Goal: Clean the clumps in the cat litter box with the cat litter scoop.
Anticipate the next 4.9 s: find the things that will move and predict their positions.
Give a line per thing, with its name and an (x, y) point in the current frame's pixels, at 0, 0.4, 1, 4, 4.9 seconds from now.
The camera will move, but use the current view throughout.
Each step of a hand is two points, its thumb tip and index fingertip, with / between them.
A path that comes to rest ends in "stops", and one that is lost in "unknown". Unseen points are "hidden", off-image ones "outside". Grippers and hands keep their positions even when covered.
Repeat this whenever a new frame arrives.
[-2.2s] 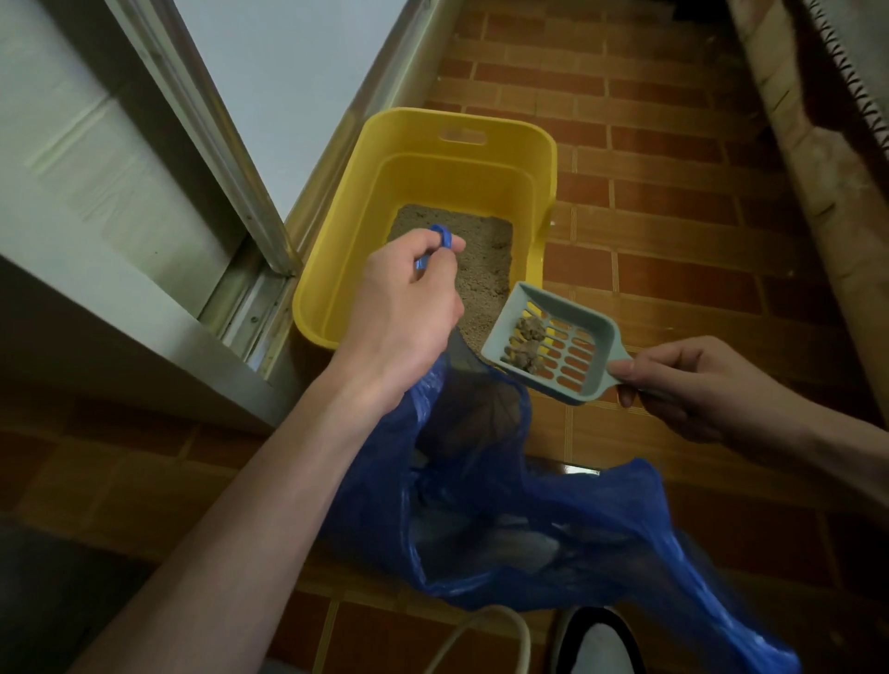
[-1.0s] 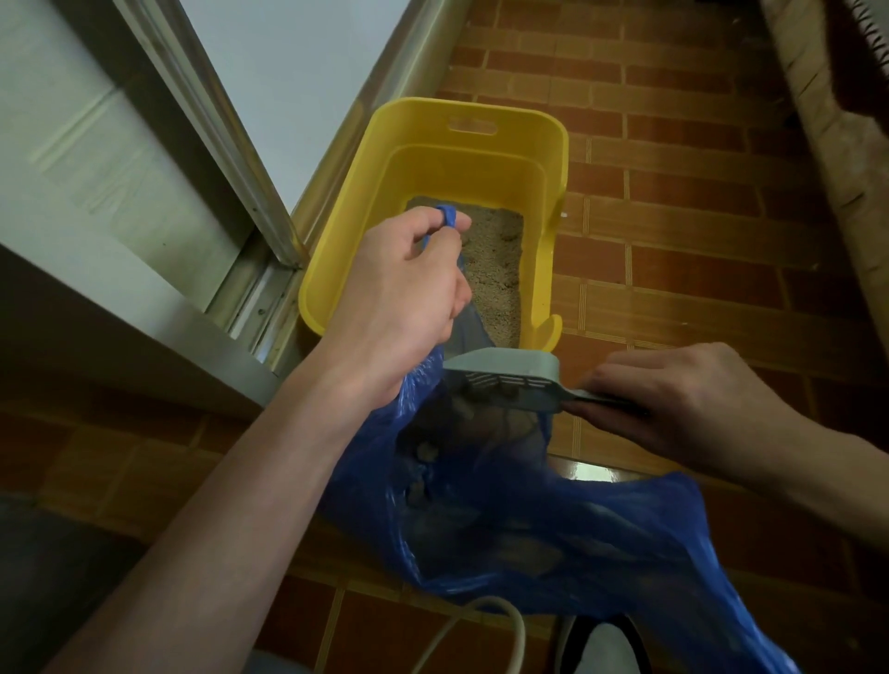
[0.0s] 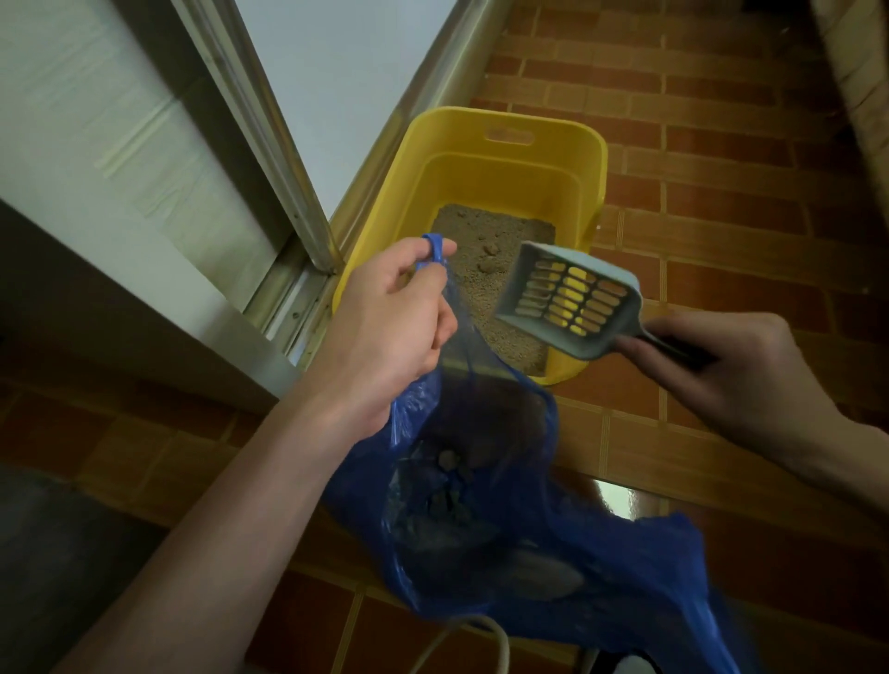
pale green slotted litter scoop: (575, 302) (520, 281) (519, 233) (521, 253) (578, 275)
blue plastic bag: (486, 507) (438, 486) (406, 435) (410, 545) (546, 510)
left hand: (429, 265)/(455, 239) (354, 296)/(376, 260) (330, 303)/(347, 341) (348, 329)/(361, 403) (604, 319)/(605, 355)
right hand: (631, 347)/(626, 343) (541, 289)/(567, 312) (538, 233)/(555, 241) (555, 270)/(558, 304) (618, 295)/(619, 333)

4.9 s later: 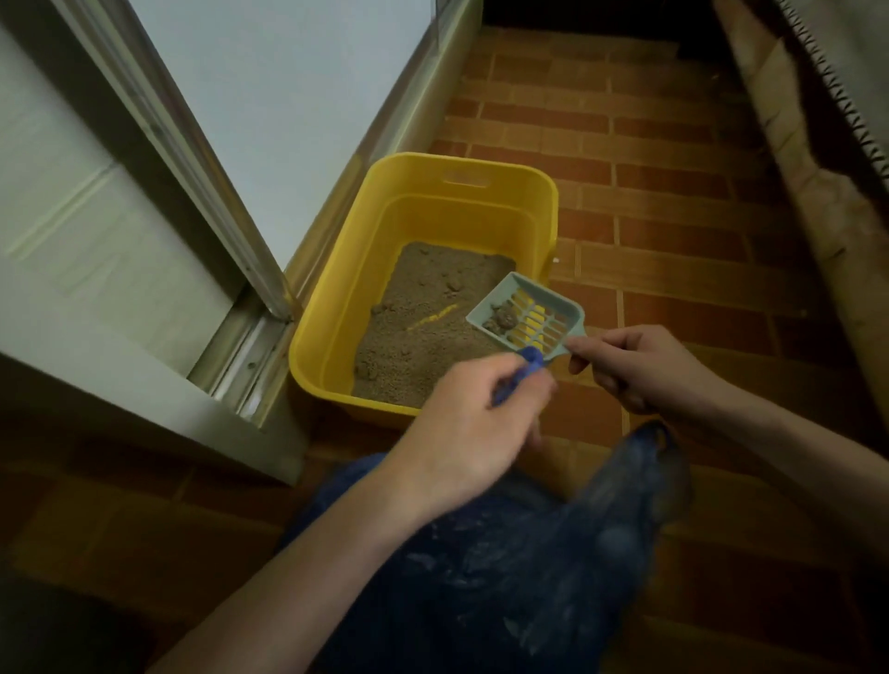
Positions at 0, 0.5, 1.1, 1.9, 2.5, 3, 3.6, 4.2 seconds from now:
pale green slotted litter scoop: (529, 318) (607, 368) (613, 424) (538, 480) (545, 461) (575, 318) (485, 253) (475, 267)
blue plastic bag: (500, 570) (499, 573) (519, 610) (510, 592) (491, 585) (477, 546) (464, 499) (436, 472)
left hand: (549, 370)/(554, 403) (507, 301)/(504, 332) (552, 303)/(578, 325) (566, 329)/(584, 349) (525, 337)/(543, 353) (468, 330)/(477, 351) (444, 312)/(452, 336) (402, 302)/(414, 326)
right hand: (568, 338)/(572, 373) (656, 402)/(643, 441) (671, 467)/(670, 509) (592, 512)/(612, 522) (600, 496)/(602, 497) (607, 345)/(620, 365) (506, 252)/(514, 264) (493, 261)/(506, 266)

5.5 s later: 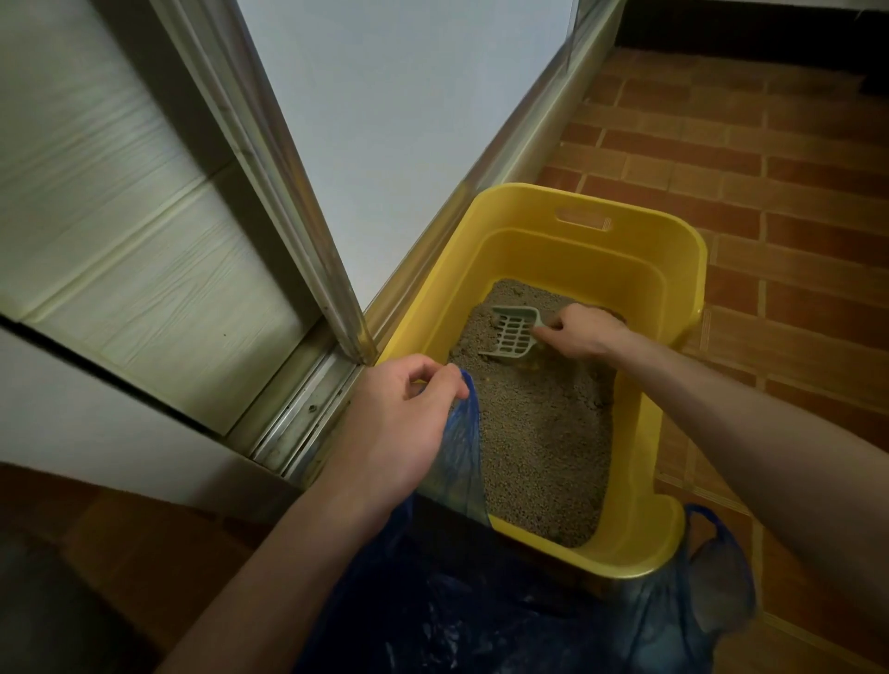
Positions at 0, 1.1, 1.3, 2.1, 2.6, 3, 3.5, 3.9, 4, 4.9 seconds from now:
pale green slotted litter scoop: (514, 332) (612, 403) (633, 413) (670, 470) (681, 523) (651, 575) (623, 596) (588, 616) (583, 613) (550, 631)
blue plastic bag: (493, 605) outside outside outside outside outside outside outside outside outside
left hand: (456, 371)/(468, 400) (549, 400)/(566, 431) (572, 422)/(590, 451) (616, 485)/(627, 522) (540, 424)/(545, 441) (561, 429)/(583, 458) (562, 430)/(582, 456) (572, 430)/(595, 459) (573, 432)/(597, 461) (551, 431)/(569, 455)
right hand: (533, 327)/(554, 349) (656, 404)/(686, 452) (677, 418)/(712, 466) (726, 480)/(740, 530) (776, 567)/(761, 607) (751, 644)/(725, 668) outside (660, 673)/outside outside/(685, 671) outside/(640, 666)

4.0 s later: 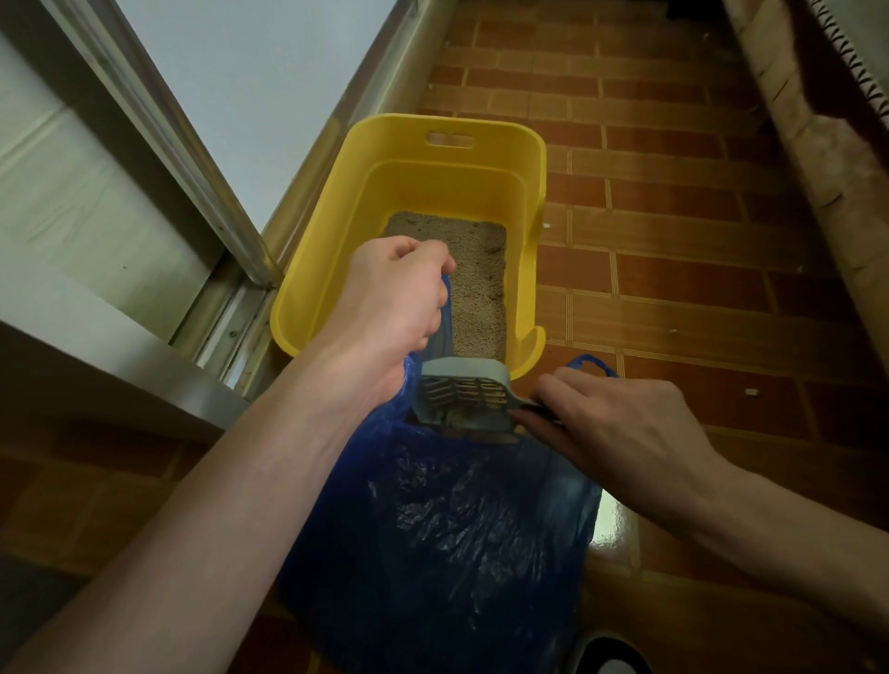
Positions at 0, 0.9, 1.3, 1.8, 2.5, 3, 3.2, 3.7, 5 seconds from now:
pale green slotted litter scoop: (472, 397) (453, 419) (497, 500) (369, 609) (447, 266) (404, 237) (406, 255) (392, 271) (414, 271)
blue plastic bag: (444, 521) (438, 536) (435, 551) (338, 574) (400, 504) (369, 480) (365, 470) (364, 465) (407, 496)
left hand: (434, 261)/(451, 272) (420, 267)/(434, 277) (399, 272)/(419, 285) (350, 270)/(370, 289) (318, 281)/(336, 304) (328, 285)/(342, 309) (325, 276)/(343, 292) (310, 279)/(326, 299) (332, 275)/(350, 291)
right hand: (521, 414)/(544, 414) (504, 426)/(519, 426) (515, 519)/(527, 501) (383, 637)/(422, 605) (474, 251)/(505, 260) (420, 220)/(445, 227) (422, 239)/(444, 243) (397, 259)/(426, 271) (442, 267)/(465, 301)

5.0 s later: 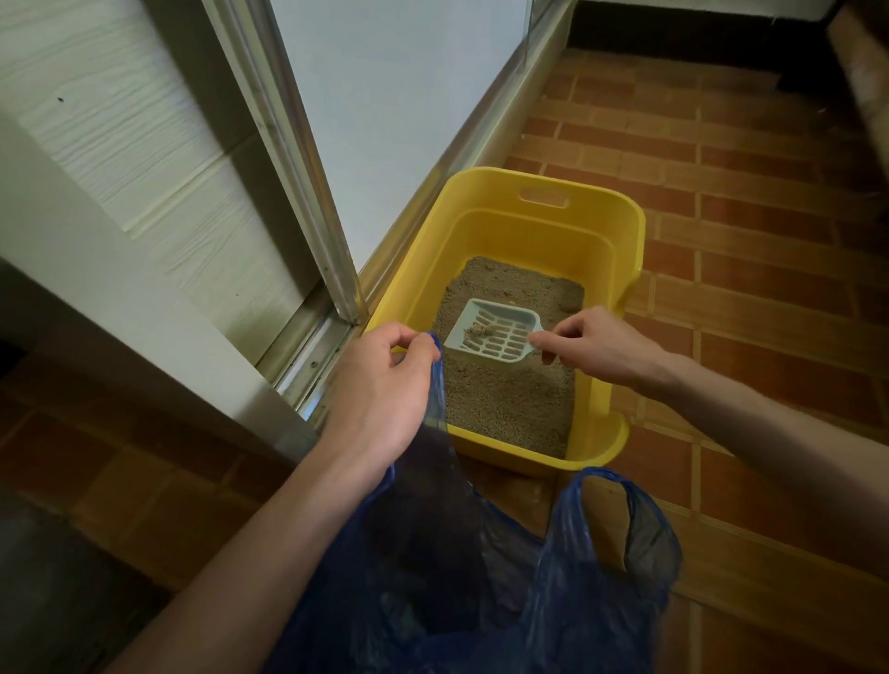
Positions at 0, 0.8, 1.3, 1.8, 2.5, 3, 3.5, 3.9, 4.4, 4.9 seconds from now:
pale green slotted litter scoop: (497, 331) (540, 441) (480, 523) (480, 497) (554, 323) (498, 353) (479, 365) (458, 375) (440, 389) (439, 371)
blue plastic bag: (472, 584) (471, 646) outside (463, 668) (467, 588) (466, 562) (449, 561) (452, 560) (448, 567) (448, 572)
left hand: (427, 335)/(441, 353) (462, 339)/(478, 356) (461, 347)/(478, 362) (453, 347)/(471, 364) (412, 339)/(424, 358) (402, 342)/(415, 363) (387, 345)/(399, 364) (387, 341)/(400, 360) (382, 345)/(395, 361) (379, 348)/(392, 364)
right hand: (527, 332)/(544, 369) (603, 448)/(610, 483) (536, 537)/(555, 531) (537, 512)/(561, 511) (583, 310)/(621, 339) (520, 336)/(550, 341) (504, 358)/(520, 355) (476, 361)/(495, 367) (454, 380)/(475, 393) (465, 367)/(483, 389)

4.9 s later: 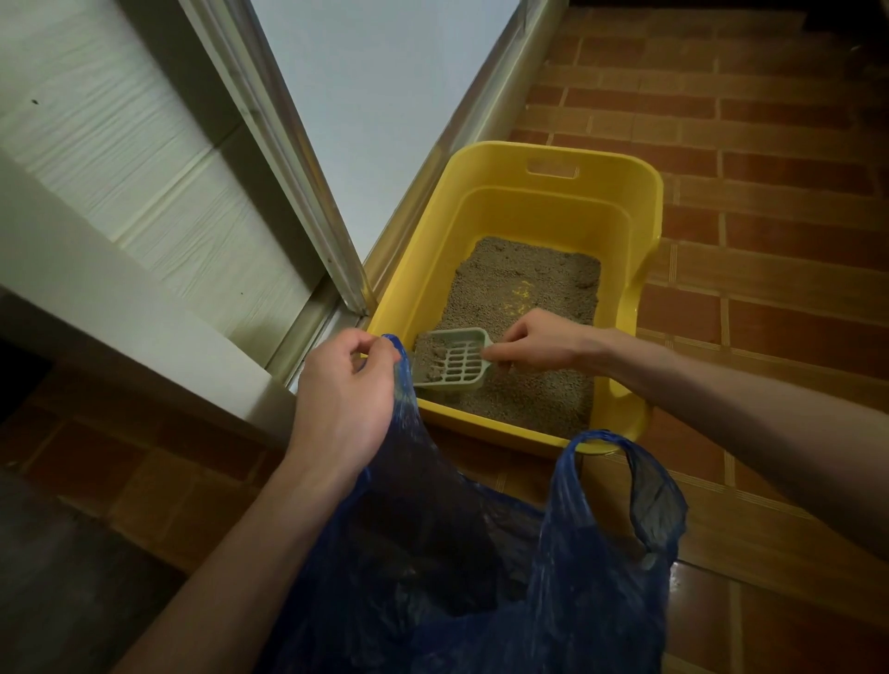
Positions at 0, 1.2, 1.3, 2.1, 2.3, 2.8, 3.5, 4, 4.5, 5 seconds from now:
pale green slotted litter scoop: (453, 357) (453, 374) (452, 372) (455, 349) (477, 351) (513, 349) (568, 409) (596, 458) (541, 500) (522, 495)
blue plastic bag: (472, 563) (472, 562) (470, 562) (467, 576) (471, 579) (480, 593) (500, 630) (505, 652) (496, 659) (495, 657)
left hand: (388, 338)/(402, 354) (390, 344)/(402, 359) (388, 343)/(402, 358) (385, 343)/(400, 356) (391, 344)/(406, 356) (415, 341)/(434, 358) (469, 332)/(489, 346) (488, 330)/(509, 343) (486, 333)/(507, 347) (483, 336)/(505, 352)
right hand: (479, 352)/(500, 374) (468, 363)/(489, 370) (466, 363)/(490, 373) (480, 347)/(504, 370) (503, 342)/(528, 369) (543, 345)/(570, 379) (632, 417)/(633, 457) (680, 481)/(667, 510) (605, 525)/(624, 515) (583, 514)/(605, 506)

